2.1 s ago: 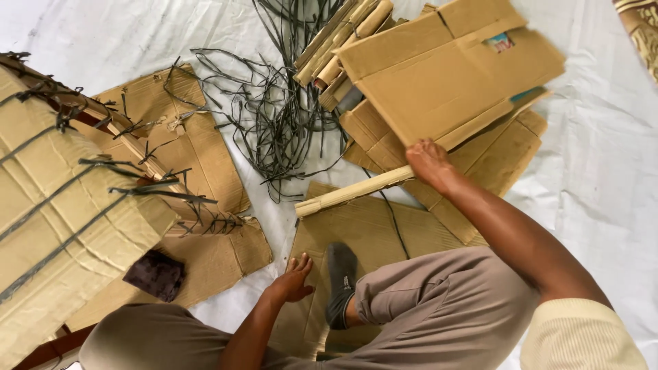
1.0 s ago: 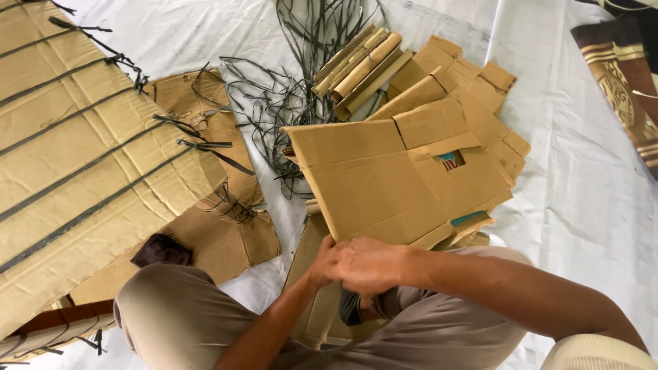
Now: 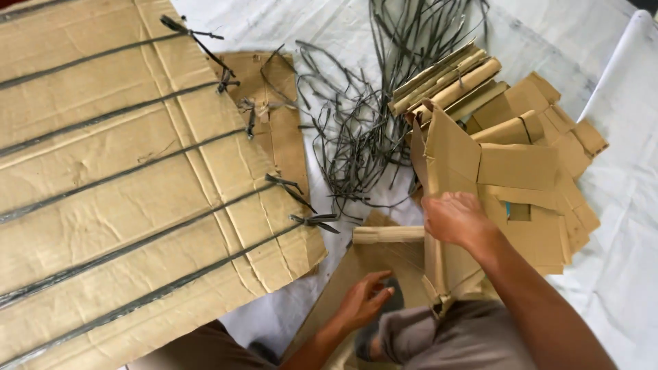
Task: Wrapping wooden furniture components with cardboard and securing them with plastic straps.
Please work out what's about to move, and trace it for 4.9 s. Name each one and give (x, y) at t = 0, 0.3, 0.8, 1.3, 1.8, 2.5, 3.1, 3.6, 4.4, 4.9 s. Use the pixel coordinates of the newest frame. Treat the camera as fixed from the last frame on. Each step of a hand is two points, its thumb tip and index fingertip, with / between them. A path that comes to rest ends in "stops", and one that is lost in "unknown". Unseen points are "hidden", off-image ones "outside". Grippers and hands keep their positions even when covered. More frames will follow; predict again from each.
folded cardboard sleeve: (478, 200) (498, 182) (642, 235) hidden hidden hidden hidden hidden hidden hidden
left hand: (391, 292)/(389, 272) (354, 329)/(351, 316) outside unknown
right hand: (429, 218)/(432, 214) (437, 220)/(434, 209) outside unknown

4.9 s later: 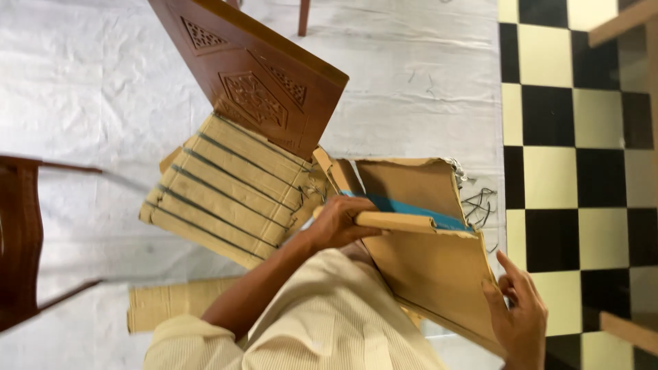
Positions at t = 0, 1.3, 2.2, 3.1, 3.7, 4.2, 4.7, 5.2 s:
folded cardboard sleeve: (416, 242) (413, 106) (253, 78) (250, 71) (247, 60) (249, 63) (258, 57) (258, 59)
left hand: (381, 233)/(374, 220) (374, 122)/(364, 124) (198, 75)/(147, 78) (348, 136)/(308, 104) (351, 109)/(308, 62) (349, 116)/(316, 63) (354, 96)/(319, 86) (368, 108)/(335, 118)
right hand: (485, 280)/(502, 254) (479, 69)/(477, 38) (344, 104)/(344, 57) (363, 79)/(358, 75) (358, 74)/(357, 77) (367, 86)/(344, 63) (371, 85)/(351, 69) (358, 101)/(334, 82)

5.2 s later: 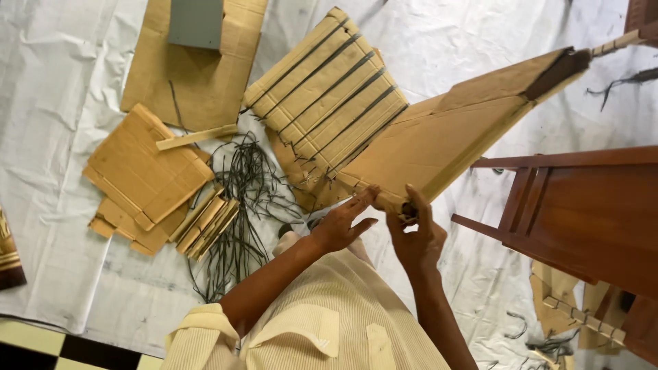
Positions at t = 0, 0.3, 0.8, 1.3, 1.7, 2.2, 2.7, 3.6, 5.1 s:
folded cardboard sleeve: (452, 134) (446, 138) (438, 155) stops
bunch of gray plastic straps: hidden hidden hidden hidden hidden hidden (233, 247) (242, 244) outside
left hand: (375, 223)/(376, 190) (322, 260)/(323, 242) (210, 294)/(210, 293) (261, 310)/(261, 307) (271, 338)/(272, 333) (281, 302)/(278, 297) (250, 262)/(238, 258) (263, 250)/(255, 251) outside
right hand: (387, 209)/(413, 186) (380, 217)/(407, 195) (309, 292)/(319, 265) (340, 289)/(343, 280) (353, 294)/(355, 287) (326, 304)/(328, 290) (295, 258)/(298, 247) (277, 257)/(277, 250) (339, 298)/(341, 293)

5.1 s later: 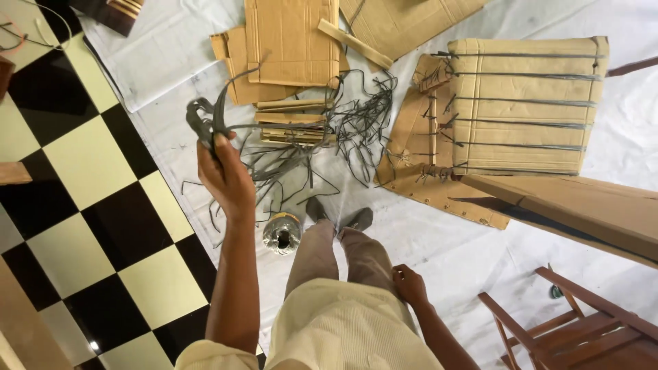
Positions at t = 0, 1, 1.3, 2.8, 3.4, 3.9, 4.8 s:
bunch of gray plastic straps: (214, 128) (113, 147) (192, 134) (581, 108) (567, 128) (514, 146) (509, 144)
left hand: (216, 138)/(230, 139) (80, 145)/(103, 144) (171, 136)/(194, 139) outside outside (545, 122)/(536, 125) (573, 80)/(563, 90)
right hand: (393, 268)/(394, 265) (406, 261)/(405, 261) (377, 228)/(378, 225) (543, 171)/(521, 164) (585, 121)/(563, 115) (535, 128)/(519, 123) (519, 145)/(506, 155)

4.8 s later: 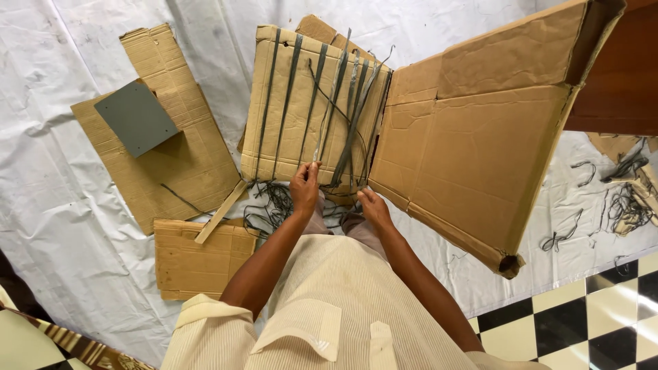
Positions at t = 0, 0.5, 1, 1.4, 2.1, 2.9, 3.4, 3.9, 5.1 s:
folded cardboard sleeve: (478, 139) (478, 139) (478, 139) (478, 139) (478, 139) (465, 149) (473, 147) (472, 142) (472, 142)
bunch of gray plastic straps: (347, 134) (355, 122) (352, 117) stops
single gray plastic strap: hidden hidden (388, 210) (426, 201) (524, 145) (604, 9) outside outside (547, 38)
left hand: (315, 164)/(320, 164) (348, 174)/(352, 168) (361, 215)/(358, 209) (348, 190)/(349, 192) (472, 152)/(476, 149) (559, 13)/(573, 7) (563, 8)/(576, 7) (555, 7)/(564, 13) (517, 69)/(527, 73)
right hand: (359, 193)/(364, 188) (355, 196)/(349, 192) (419, 212)/(406, 215) (477, 247)/(459, 226) (547, 196)/(576, 176) (572, 85)/(595, 56) (601, 52)/(599, 12) (619, 3)/(590, 6) (559, 74)/(564, 53)

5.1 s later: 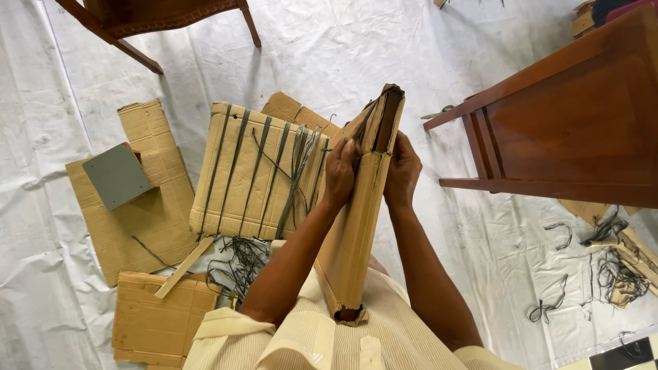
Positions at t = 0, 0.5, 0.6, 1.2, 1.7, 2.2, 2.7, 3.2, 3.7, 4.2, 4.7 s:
single gray plastic strap: (368, 115) (362, 135) (361, 140) (355, 164) (349, 176) (334, 209) (339, 244) (341, 248) (338, 262) stops
left hand: (349, 139)/(361, 142) (341, 182)/(351, 179) (341, 190)/(350, 186) (332, 234)/(339, 225) (322, 259)/(331, 250) (300, 296)/(308, 293) (317, 327)/(322, 327) (332, 331)/(337, 335) (333, 340)/(339, 339) (328, 346)/(334, 340) (329, 346)/(333, 342)
right hand: (384, 143)/(387, 127) (392, 174)/(390, 159) (392, 186)/(390, 171) (384, 236)/(380, 218) (366, 272)/(364, 254) (353, 316)/(348, 300) (344, 359)/(347, 339) (343, 369)/(343, 349) outside/(329, 367) (348, 352)/(356, 340) (338, 333)/(349, 323)

